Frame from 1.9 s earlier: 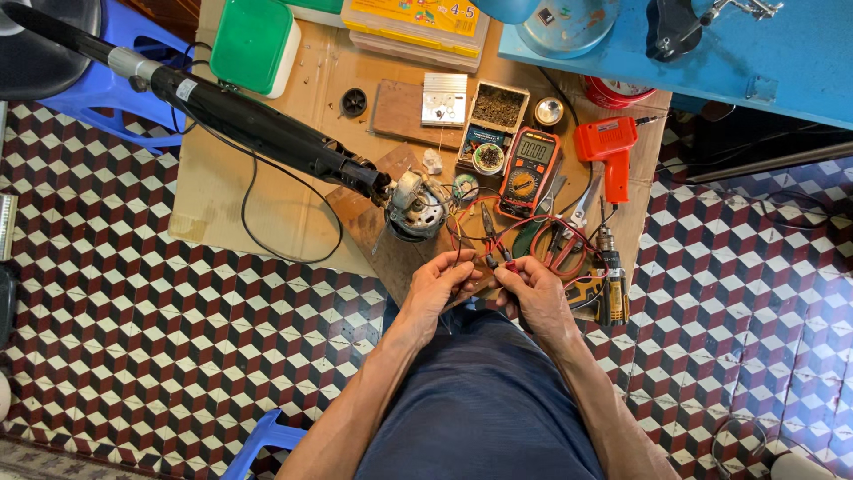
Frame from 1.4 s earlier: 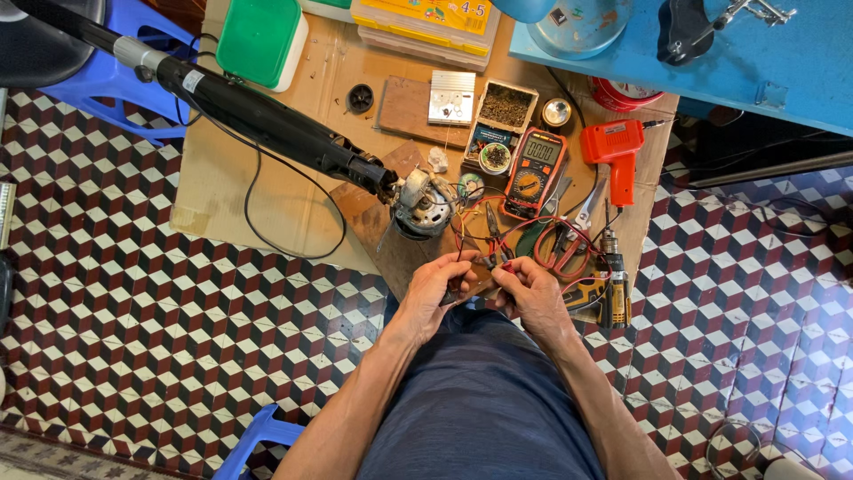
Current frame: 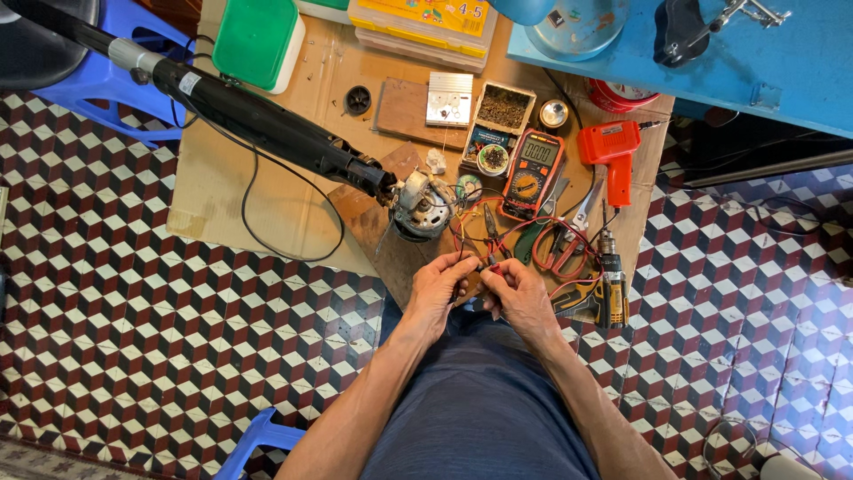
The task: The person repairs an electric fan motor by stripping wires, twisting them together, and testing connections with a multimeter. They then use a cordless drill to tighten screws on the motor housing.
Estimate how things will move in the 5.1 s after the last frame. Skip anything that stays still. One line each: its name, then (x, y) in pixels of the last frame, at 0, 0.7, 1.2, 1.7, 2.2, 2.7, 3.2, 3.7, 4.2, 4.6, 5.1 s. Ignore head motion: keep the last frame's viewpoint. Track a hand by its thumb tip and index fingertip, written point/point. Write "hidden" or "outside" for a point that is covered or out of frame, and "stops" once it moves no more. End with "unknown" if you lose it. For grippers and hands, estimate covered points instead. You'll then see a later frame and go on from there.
red multimeter probe: (498, 271) hidden hidden hidden hidden (532, 283) (488, 277) (487, 278) (481, 275) (481, 275) (474, 270)
black multimeter probe: (482, 269) (472, 275) (470, 265) (475, 270) (475, 276) (475, 283) (470, 297) (466, 298) (461, 296) stops
small dark capacitor with wires: hidden hidden (434, 292) (443, 271) (442, 276) (440, 305) hidden hidden hidden hidden hidden
left hand: (471, 262)/(472, 257) (451, 245)/(451, 243) (450, 236)/(453, 239) (458, 234)/(461, 239) (457, 238)/(460, 241) (463, 249)/(464, 249) (461, 261)/(459, 256) (464, 262)/(457, 259) (461, 265)/(456, 260) (459, 266)/(452, 258) (454, 260)/(451, 253)
right hand: (487, 273)/(486, 279) (530, 213)/(529, 217) (516, 174)/(525, 190) (519, 181)/(528, 179) (525, 177)/(537, 180) (529, 237)/(518, 228) (473, 253)/(462, 241) (466, 248)/(458, 239) (467, 251)/(458, 242) (466, 252)/(458, 241) (462, 248)/(451, 236)

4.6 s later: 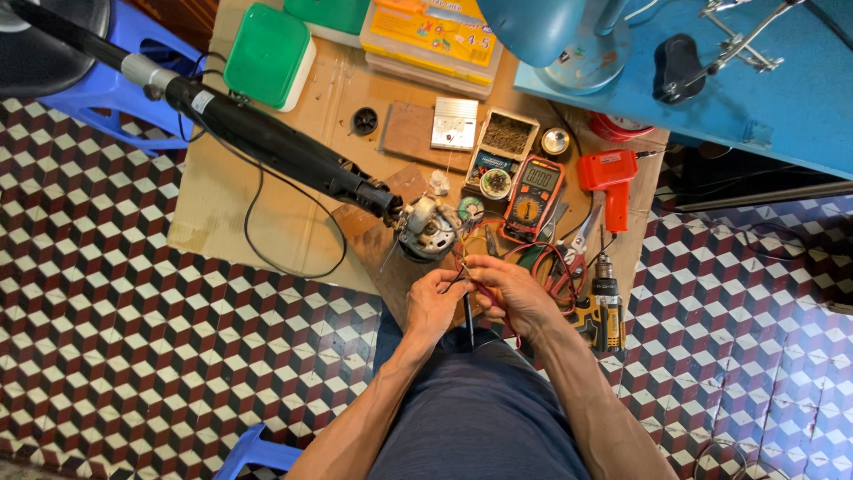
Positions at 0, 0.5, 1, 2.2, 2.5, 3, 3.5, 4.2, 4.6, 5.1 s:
red multimeter probe: (489, 295) (482, 289) (480, 289) (475, 286) (475, 286) (474, 286) (475, 287) (493, 290) hidden hidden
right hand: (475, 272)/(466, 261) (471, 268)/(460, 256) (469, 266)/(457, 254) (471, 264)/(455, 254) (471, 265)/(455, 253) (470, 265)/(454, 255) (471, 266)/(456, 255) (487, 266)/(477, 255) (477, 268)/(481, 249) (493, 264)/(488, 253)

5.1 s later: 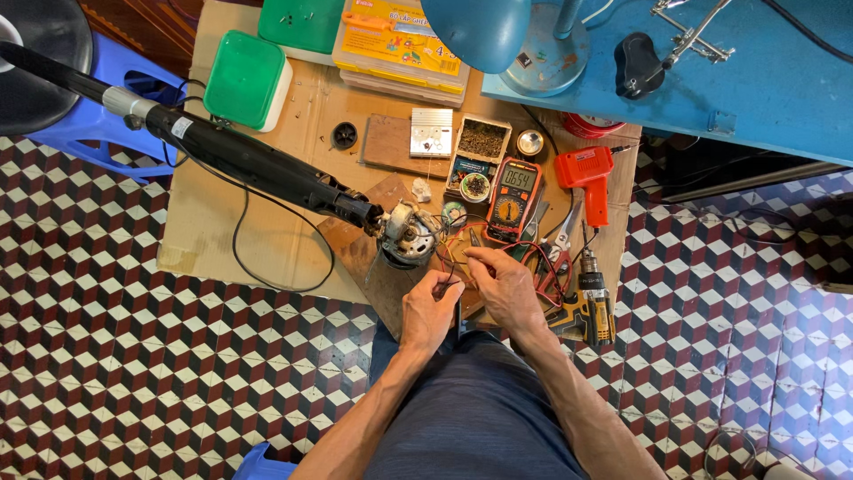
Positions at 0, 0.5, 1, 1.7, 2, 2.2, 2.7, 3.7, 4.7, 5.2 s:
black multimeter probe: (457, 317) (467, 325) (468, 332) (468, 329) (467, 328) (463, 323) (465, 317) (463, 316) hidden hidden
small dark capacitor with wires: hidden (441, 344) (440, 350) (443, 345) (446, 344) (445, 343) (434, 323) hidden hidden hidden
left hand: (460, 284)/(455, 280) (463, 291)/(463, 285) (465, 297)/(467, 290) (465, 293)/(466, 290) (463, 292)/(464, 290) (456, 287)/(457, 285) (456, 281)/(458, 282) (459, 283)/(456, 279) (452, 283)/(447, 276) (449, 276)/(442, 267)
right hand: (473, 262)/(467, 253) (478, 287)/(467, 279) (482, 296)/(469, 288) (482, 293)/(467, 283) (480, 291)/(463, 283) (495, 270)/(486, 263) (499, 212)/(510, 212) (492, 241)/(490, 231) (457, 264)/(467, 264) (471, 257)/(477, 276)

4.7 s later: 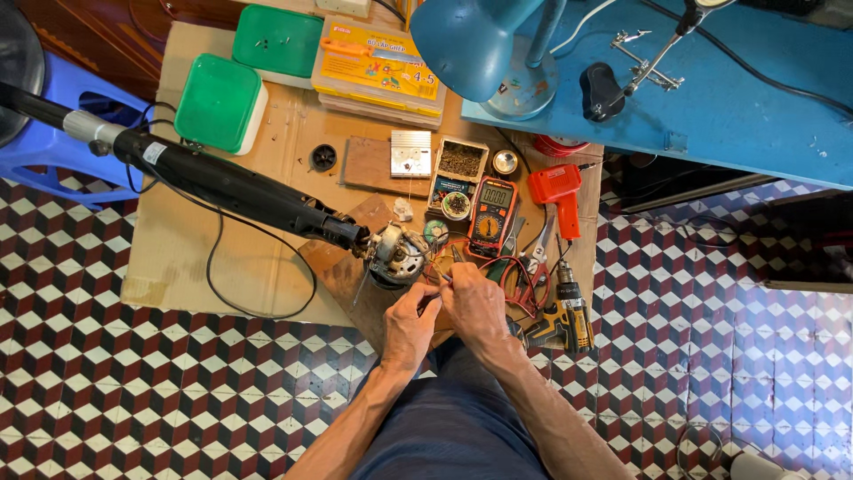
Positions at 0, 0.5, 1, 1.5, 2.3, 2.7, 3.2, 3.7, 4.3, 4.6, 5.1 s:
red multimeter probe: (477, 274) (473, 272) (470, 299) (467, 287) (468, 296) hidden hidden hidden hidden hidden hidden
black multimeter probe: hidden hidden (434, 344) (435, 339) (436, 331) stops
right hand: (444, 280)/(454, 280) (458, 274)/(463, 292) (476, 287)/(468, 268) (454, 282)/(455, 264) (463, 277)/(454, 262) (462, 276)/(455, 262) (459, 276)/(454, 264) (457, 276)/(450, 264) stops

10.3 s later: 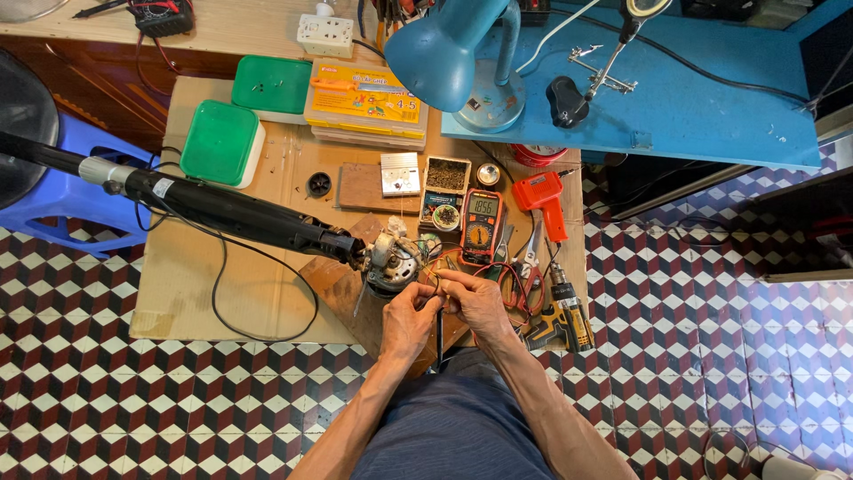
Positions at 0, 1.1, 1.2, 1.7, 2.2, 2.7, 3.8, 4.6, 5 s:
red multimeter probe: hidden hidden hidden (466, 302) (512, 323) (518, 295) (508, 273) (502, 271) (501, 275)
black multimeter probe: (439, 335) (442, 338) (441, 338) (459, 276) (495, 308) (495, 275) (488, 257) (481, 259) (480, 261)
small dark capacitor with wires: hidden hidden hidden (438, 323) (462, 319) (477, 292) (471, 275) stops
left hand: (440, 297)/(435, 294) (442, 300)/(437, 298) (442, 300)/(437, 298) (436, 276)/(453, 284) (437, 279)/(461, 271) (450, 286)/(470, 288) (454, 277)/(465, 282) stops
right hand: (445, 282)/(438, 273) (448, 285)/(440, 276) (448, 286)/(440, 276) (458, 309)/(455, 302) (487, 309)/(485, 316) (490, 285)/(493, 283) (484, 265)/(482, 272) (477, 264)/(476, 270) (474, 268)/(478, 274)

